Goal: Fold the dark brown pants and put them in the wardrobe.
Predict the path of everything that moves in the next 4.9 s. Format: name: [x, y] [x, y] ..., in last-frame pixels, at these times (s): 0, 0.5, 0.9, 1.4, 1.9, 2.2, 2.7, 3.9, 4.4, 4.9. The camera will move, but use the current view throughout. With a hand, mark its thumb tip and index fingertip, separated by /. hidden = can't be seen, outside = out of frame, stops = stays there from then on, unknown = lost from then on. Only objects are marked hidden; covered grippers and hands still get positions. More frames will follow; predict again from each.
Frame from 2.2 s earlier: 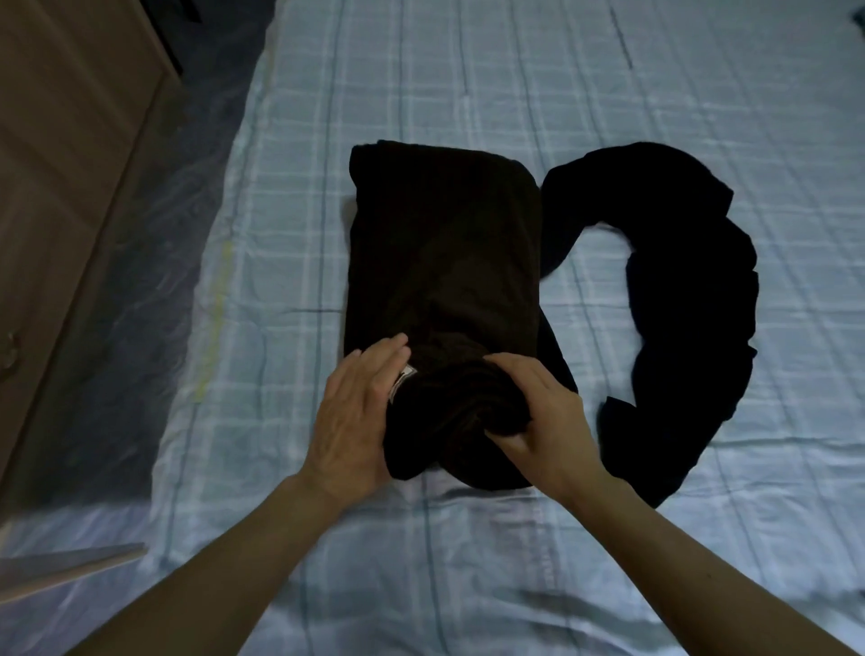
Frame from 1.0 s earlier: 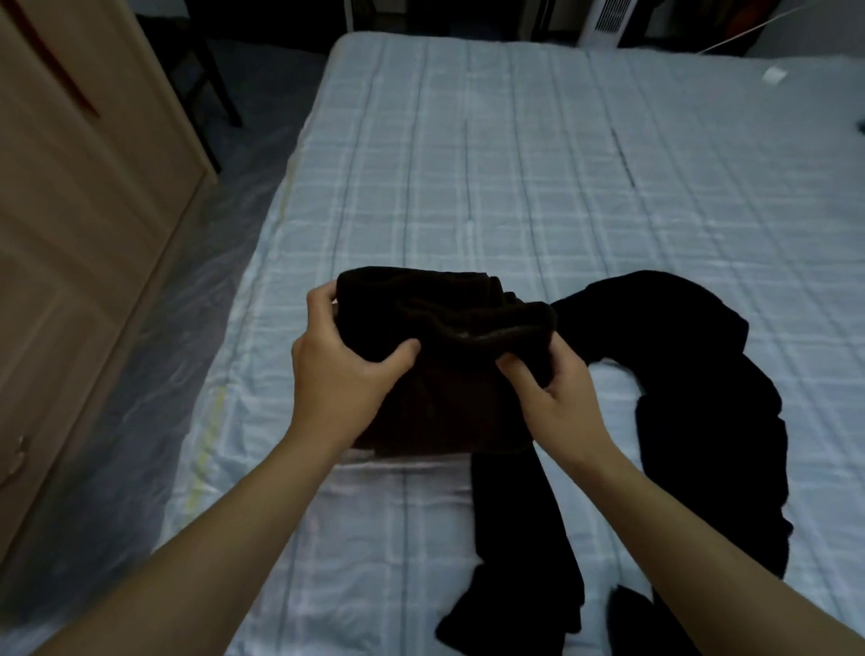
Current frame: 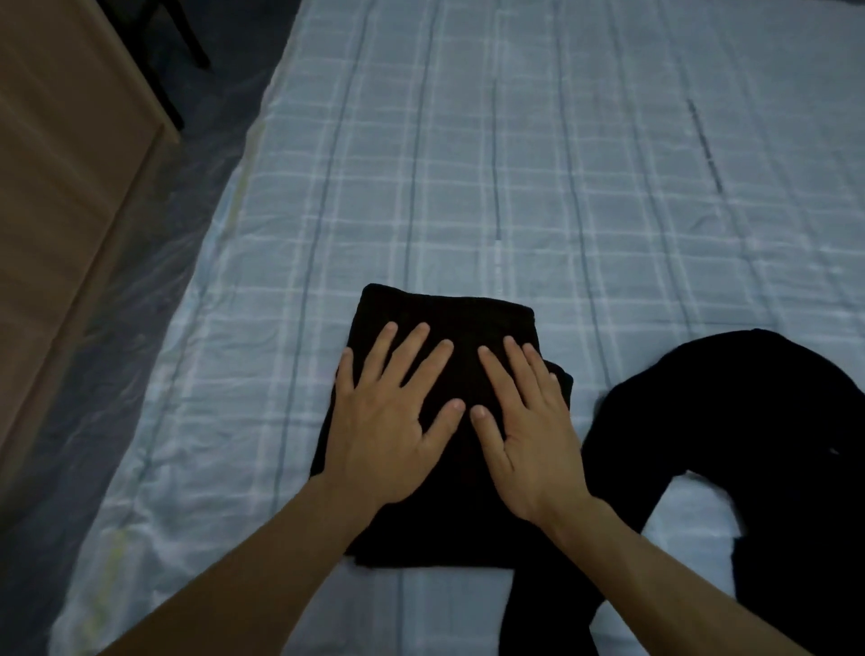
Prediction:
dark brown pants: [443, 426] [446, 476] [444, 451] [447, 425] [417, 461] hidden hidden hidden hidden hidden
left hand: [457, 395]/[444, 341] [440, 593]/[443, 460] [387, 582]/[417, 457] [377, 526]/[420, 438] [324, 563]/[382, 456] unknown
right hand: [477, 401]/[485, 347] [491, 422]/[500, 359] [462, 598]/[489, 452] [505, 529]/[497, 424] [510, 587]/[508, 440] outside unknown

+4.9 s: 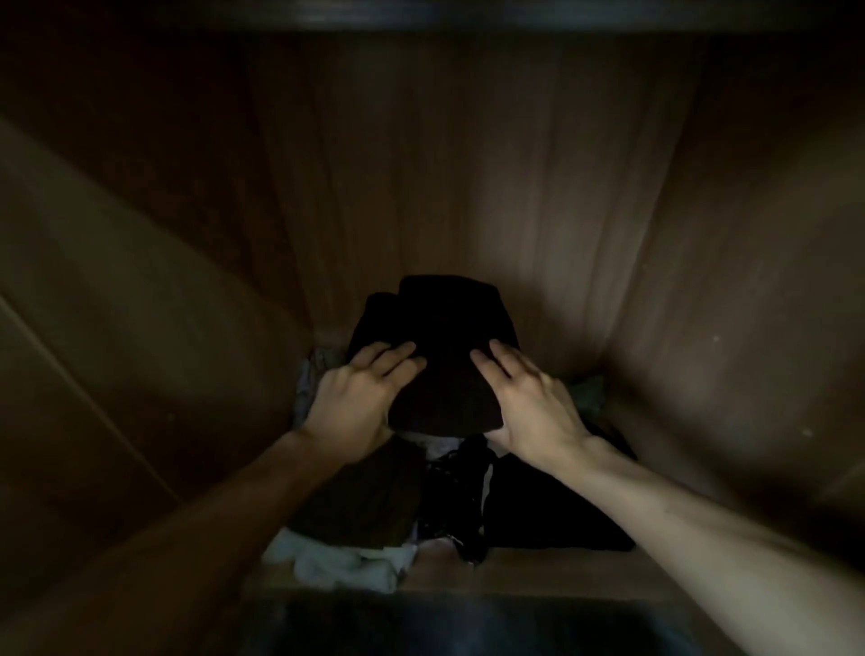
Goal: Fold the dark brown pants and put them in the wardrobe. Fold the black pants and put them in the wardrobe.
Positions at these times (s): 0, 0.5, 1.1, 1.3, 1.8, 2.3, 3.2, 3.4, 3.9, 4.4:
dark brown pants: [439, 354] [498, 369] [537, 443] stops
left hand: [391, 431]/[419, 368] [457, 418]/[481, 369] [535, 517]/[532, 458] [533, 460]/[536, 430] [535, 462]/[531, 430] [547, 397]/[532, 369] unknown
right hand: [481, 430]/[474, 344] [530, 423]/[525, 353] [557, 516]/[562, 455] [556, 451]/[561, 427] [551, 461]/[561, 432] [579, 401]/[583, 376] unknown

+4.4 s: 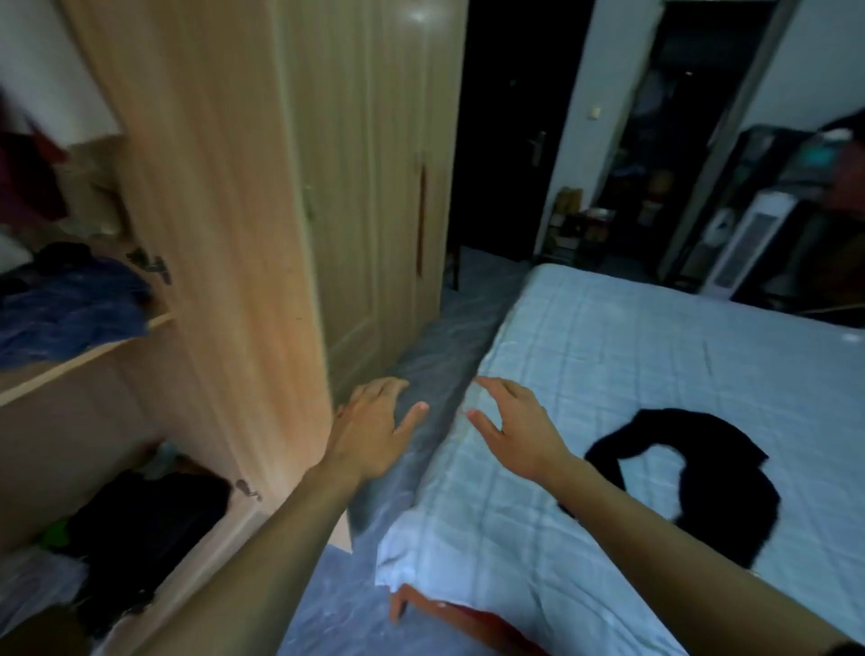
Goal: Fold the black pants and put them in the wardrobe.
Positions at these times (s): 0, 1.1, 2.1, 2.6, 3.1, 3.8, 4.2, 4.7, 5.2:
black pants: [714, 473] [714, 473] [714, 473] [714, 473] [720, 473] [753, 391] [777, 352] [765, 333] [820, 327]
left hand: [425, 401]/[406, 387] [751, 404]/[732, 395] [763, 386]/[750, 382] [756, 425]/[752, 422] [749, 446]/[762, 446] [770, 347]/[782, 344] [780, 293]/[796, 286] [767, 257]/[783, 246] [781, 279]/[794, 256]
right hand: [470, 408]/[481, 375] [837, 455]/[851, 440] [812, 416]/[821, 415] [760, 448]/[769, 449] [754, 458]/[757, 451] [767, 381]/[766, 378] [796, 352]/[802, 341] [809, 331]/[815, 328] [859, 271]/outside

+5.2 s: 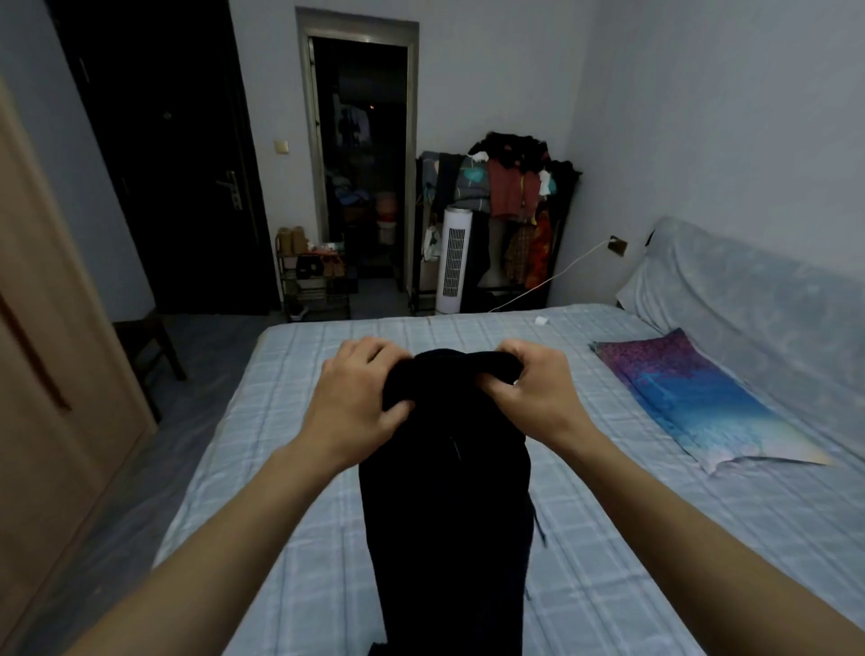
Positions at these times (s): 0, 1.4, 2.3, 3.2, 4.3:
black pants: [446, 514] [432, 519] [400, 516] outside outside
left hand: [405, 404]/[410, 365] [394, 366]/[405, 365] [278, 380]/[274, 361] [179, 506]/[159, 421] outside
right hand: [479, 371]/[497, 380] [465, 420]/[474, 402] [546, 402]/[548, 365] [744, 429]/[782, 421] [148, 611]/[194, 583]

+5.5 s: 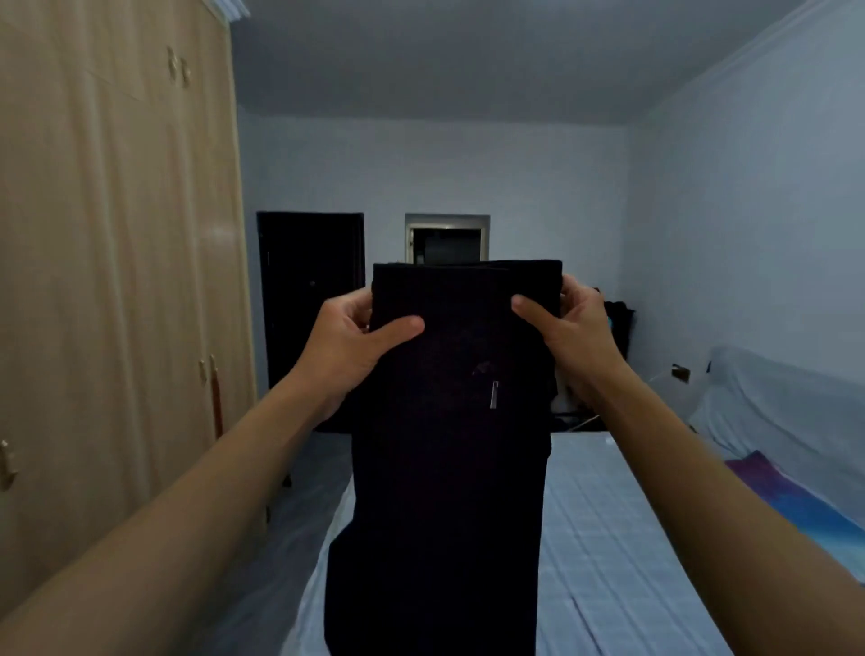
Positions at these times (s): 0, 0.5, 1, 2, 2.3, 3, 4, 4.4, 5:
black pants: [449, 467] [410, 451] [402, 446] [473, 350] [458, 445] outside outside outside outside
left hand: [420, 321]/[416, 300] [386, 278]/[378, 269] [383, 314]/[378, 301] [448, 284]/[441, 274] [433, 386]/[428, 370] [445, 620]/[442, 574] [418, 595]/[414, 588] outside outside
right hand: [514, 299]/[517, 279] [480, 308]/[486, 289] [466, 322]/[467, 310] [500, 283]/[504, 274] [499, 376]/[503, 363] [533, 591]/[533, 566] [467, 588]/[474, 581] outside/[477, 655] outside

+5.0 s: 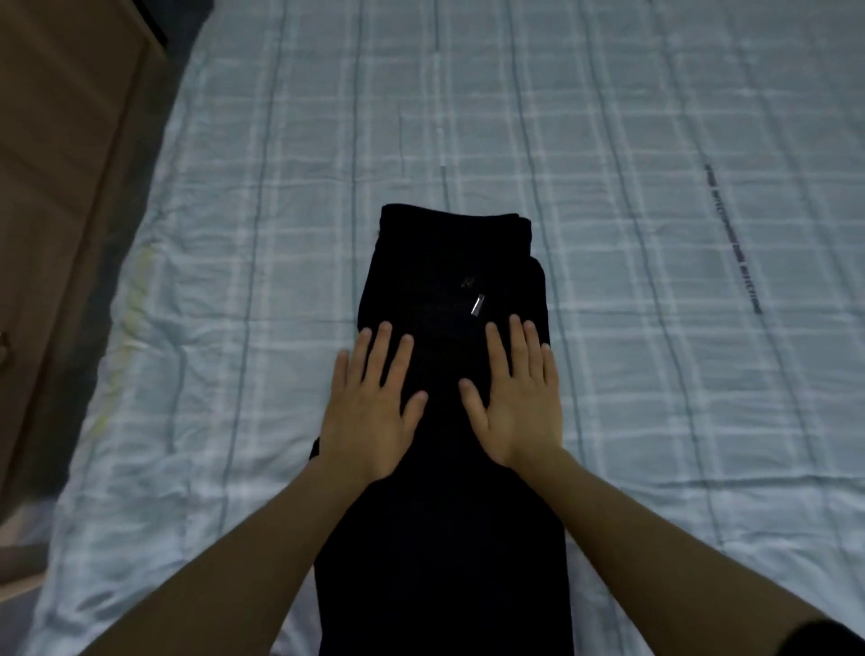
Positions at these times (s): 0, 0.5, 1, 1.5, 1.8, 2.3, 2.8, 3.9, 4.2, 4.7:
black pants: [443, 453] [443, 453] [441, 455] [456, 413] [449, 331] [450, 318] [450, 318] [429, 301] outside hidden
left hand: [421, 393]/[402, 341] [403, 638]/[399, 556] outside [378, 453]/[382, 441] [403, 238]/[405, 229] [438, 253]/[431, 218] [440, 265]/[434, 223] [390, 322]/[370, 212] unknown
right hand: [468, 379]/[499, 328] [475, 640]/[485, 553] outside/[497, 653] [537, 449]/[543, 452] [532, 236]/[548, 254] [472, 254]/[494, 220] [465, 271]/[485, 227] [484, 303]/[484, 227] [379, 528]/[315, 270] unknown

